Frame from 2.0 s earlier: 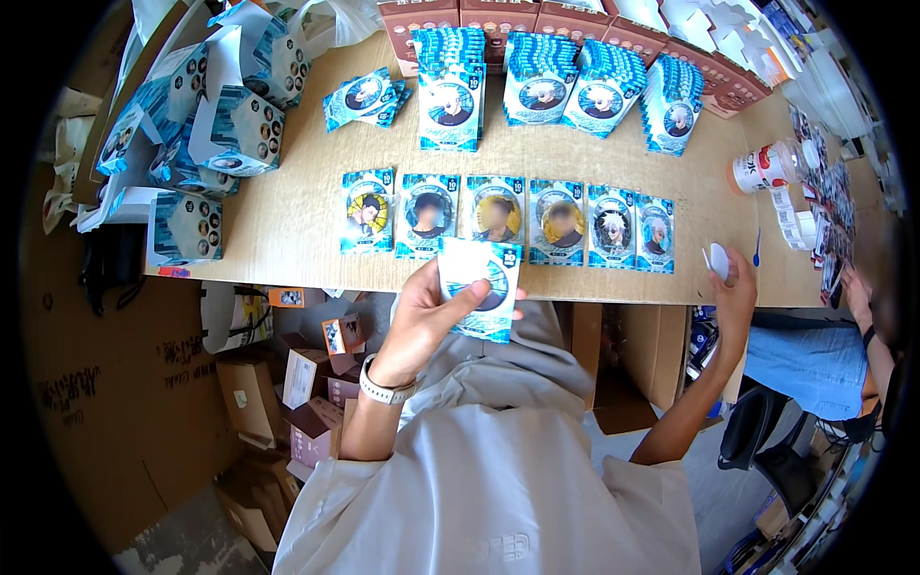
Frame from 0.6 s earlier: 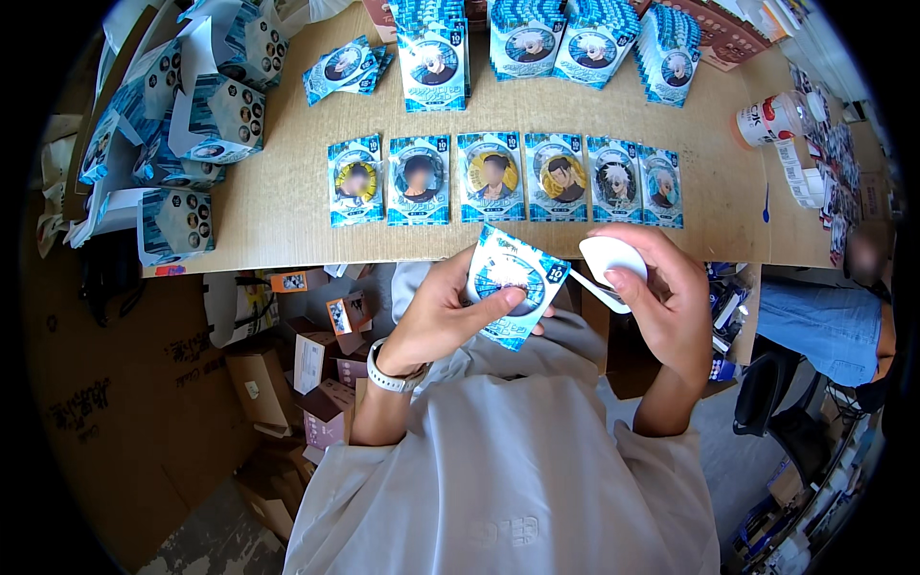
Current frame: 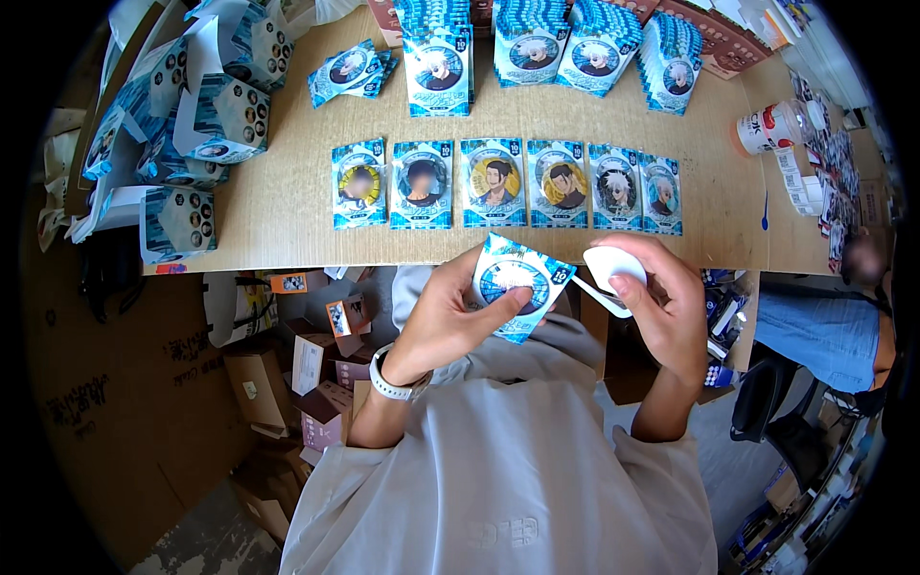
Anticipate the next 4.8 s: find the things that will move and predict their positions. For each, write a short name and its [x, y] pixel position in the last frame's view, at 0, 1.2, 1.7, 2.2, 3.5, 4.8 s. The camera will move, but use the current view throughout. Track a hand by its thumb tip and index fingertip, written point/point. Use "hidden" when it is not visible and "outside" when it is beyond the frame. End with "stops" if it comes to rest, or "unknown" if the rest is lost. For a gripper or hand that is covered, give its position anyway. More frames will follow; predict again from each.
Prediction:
white plastic letter opener: [612, 277] [598, 291] [604, 294] [596, 312] [555, 414] [582, 354]
blue foil badge packet: [519, 287] [510, 301] [513, 308] [502, 338] [489, 402] [497, 374]
left hand: [529, 296]/[532, 272] [528, 300]/[524, 291] [533, 305]/[527, 293] [527, 327]/[545, 309] [512, 407]/[525, 396] [501, 397]/[538, 371]
right hand: [611, 276]/[603, 243] [601, 290]/[590, 261] [607, 292]/[594, 265] [602, 310]/[587, 286] [560, 410]/[551, 399] [579, 352]/[571, 330]

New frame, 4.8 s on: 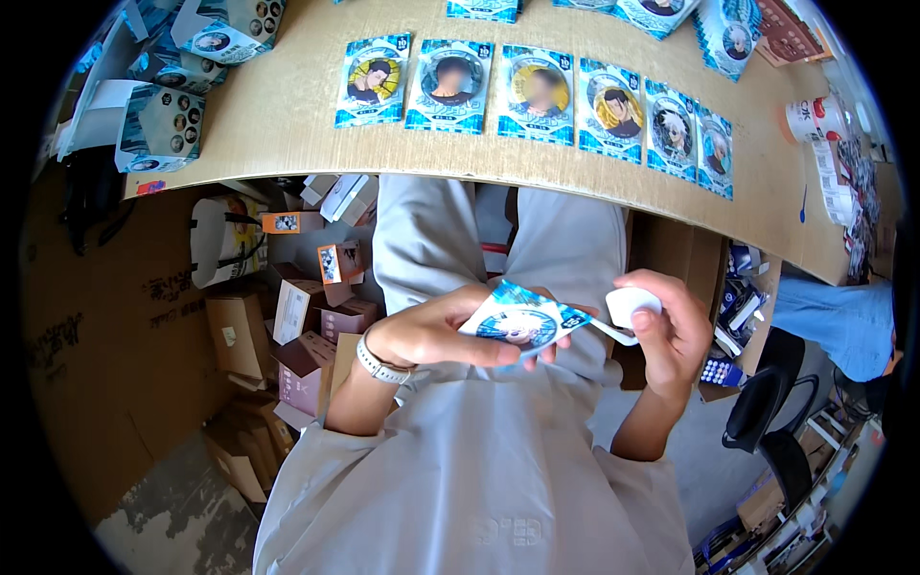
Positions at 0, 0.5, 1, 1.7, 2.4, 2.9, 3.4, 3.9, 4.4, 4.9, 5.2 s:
white plastic letter opener: [630, 310] [639, 301] [629, 276] [649, 279] [635, 275] [644, 270] [623, 260] [614, 269] [622, 257] stops
blue foil badge packet: [522, 323] [522, 234] [538, 221] [548, 225] [533, 223] [541, 212] [530, 269] [536, 273] [540, 273] [541, 270] [535, 256]
left hand: [525, 355]/[574, 327] [519, 264]/[520, 184] [521, 255]/[505, 148] [544, 261]/[576, 182] [558, 268]/[583, 232] [567, 271]/[577, 195] [554, 279]/[560, 213] [562, 274]/[587, 244] [563, 276]/[584, 243] [559, 280]/[578, 246] [560, 275]/[567, 250]
right hand: [627, 307]/[618, 279] [647, 301]/[651, 255] [626, 277]/[637, 232] [648, 271]/[657, 233] [633, 269]/[642, 227] [646, 268]/[647, 225] [629, 266]/[636, 237] [613, 278]/[623, 252] [620, 267]/[628, 235] [625, 254]/[621, 224] [625, 255]/[619, 224]

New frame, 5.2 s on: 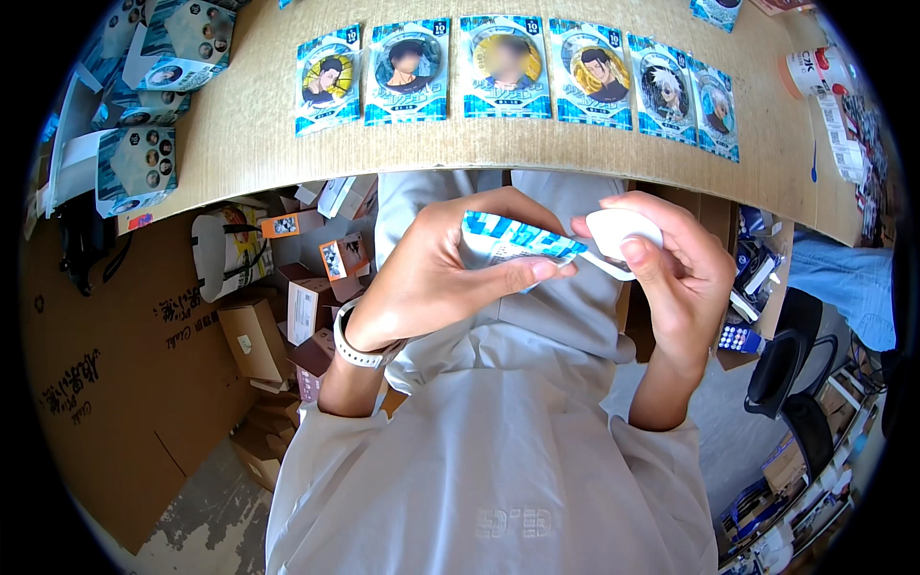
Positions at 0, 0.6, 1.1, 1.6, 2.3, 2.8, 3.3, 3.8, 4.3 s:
white plastic letter opener: [621, 237] [609, 238] [594, 226] [597, 239] [583, 226] [585, 222] [590, 234] [605, 240] [726, 190]
blue foil badge packet: [517, 249] [527, 266] [519, 263] [512, 264] [540, 271] [548, 274] [544, 284] [543, 290] [527, 267]
left hand: [548, 267]/[553, 238] [559, 287]/[554, 272] [547, 280]/[554, 246] [543, 274]/[548, 269] [561, 290]/[564, 275] [572, 285]/[578, 270] [567, 298]/[568, 294] [559, 316]/[561, 307] [547, 303]/[560, 286]
right hand: [618, 239]/[609, 205] [608, 237]/[597, 203] [597, 225]/[578, 191] [589, 249]/[607, 247] [584, 235]/[598, 238] [585, 226]/[594, 230] [594, 238]/[604, 241] [609, 244]/[620, 246] [734, 189]/[730, 177]

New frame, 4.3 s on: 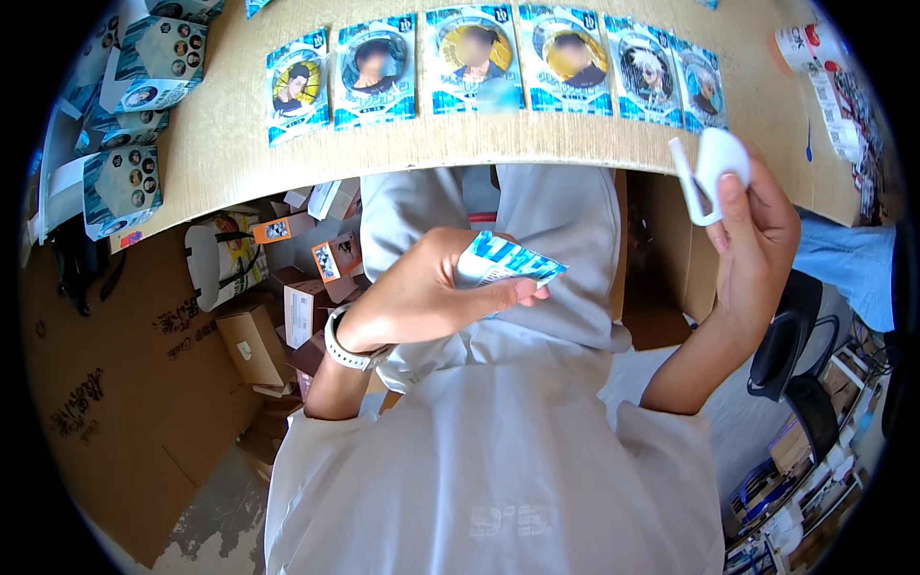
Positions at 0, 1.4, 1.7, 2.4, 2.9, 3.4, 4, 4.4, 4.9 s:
white plastic letter opener: [714, 172] [762, 145] stops
blue foil badge packet: [507, 264] [511, 301] [516, 296] [490, 294] [507, 266] [504, 244] [442, 211] [224, 141] [247, 115]
round character badge in clear sleeve: hidden hidden hidden [553, 306] [610, 239] [534, 248] [446, 215] [223, 138] [246, 110]
left hand: [530, 300]/[543, 282] [534, 337]/[539, 277] [521, 321]/[539, 274] [496, 373]/[523, 252] [514, 277]/[513, 254] [498, 233]/[503, 228] [421, 216]/[425, 174] [220, 135]/[215, 113] [243, 112]/[219, 97]
right hand: [723, 172]/[718, 159] [556, 338]/[545, 325] [557, 344]/[550, 334] [591, 347]/[593, 322] [625, 248]/[672, 197] [562, 253]/[559, 207] [537, 203]/[536, 162] [533, 211]/[523, 200] [537, 232]/[527, 223]

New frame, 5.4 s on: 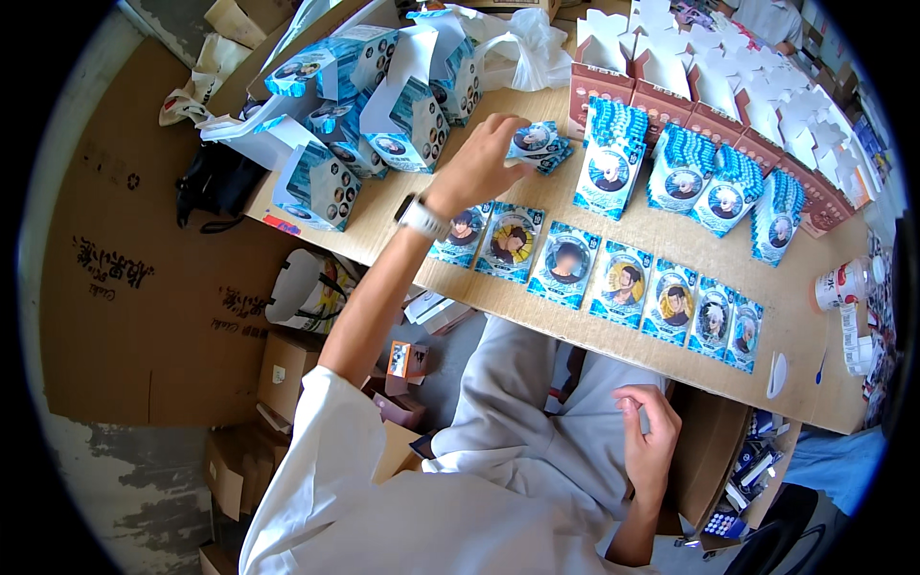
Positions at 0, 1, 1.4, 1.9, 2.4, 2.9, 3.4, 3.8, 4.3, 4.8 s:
white plastic letter opener: [776, 374] [773, 373] [780, 375] [690, 406] [663, 401] [666, 396] [670, 396] [669, 401] [673, 406] [679, 419]
blue foil badge packet: [529, 141] [560, 321] [594, 383] [597, 373] [600, 366] [601, 373] [600, 369] [600, 376] [602, 387] [582, 380]
left hand: [526, 167]/[524, 124] [542, 286]/[595, 296] [589, 360]/[634, 353] [611, 393]/[613, 334] [615, 401]/[600, 320] [616, 402]/[601, 322] [615, 398]/[596, 321] [611, 406]/[599, 329] [614, 410]/[603, 350] [601, 407]/[624, 353]
right hand: [625, 403]/[623, 396] [771, 381]/[788, 366] [774, 382]/[791, 363] [684, 419]/[711, 376] [653, 414]/[674, 374] [663, 408]/[673, 372] [663, 405]/[677, 373] [664, 407]/[676, 377] [662, 416]/[676, 384] [672, 428]/[688, 395]

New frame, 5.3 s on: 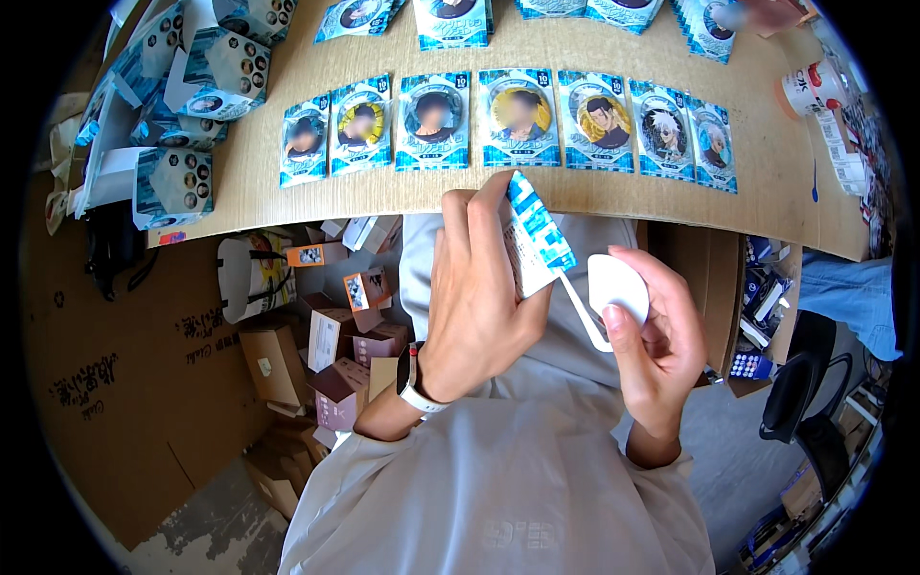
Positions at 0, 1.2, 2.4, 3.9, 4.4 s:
white plastic letter opener: [612, 295] [638, 289] [636, 284] [601, 268] [595, 260]
blue foil badge packet: [533, 237] [525, 287] [543, 314] stops
left hand: [536, 255]/[503, 174] [552, 308]/[556, 255] [566, 322]/[588, 291] [573, 314]/[565, 300] [582, 306]/[579, 296]
right hand: [607, 306]/[619, 252] [639, 297]/[640, 246] [641, 290]/[627, 251] [620, 279]/[629, 282] [618, 269]/[625, 274]

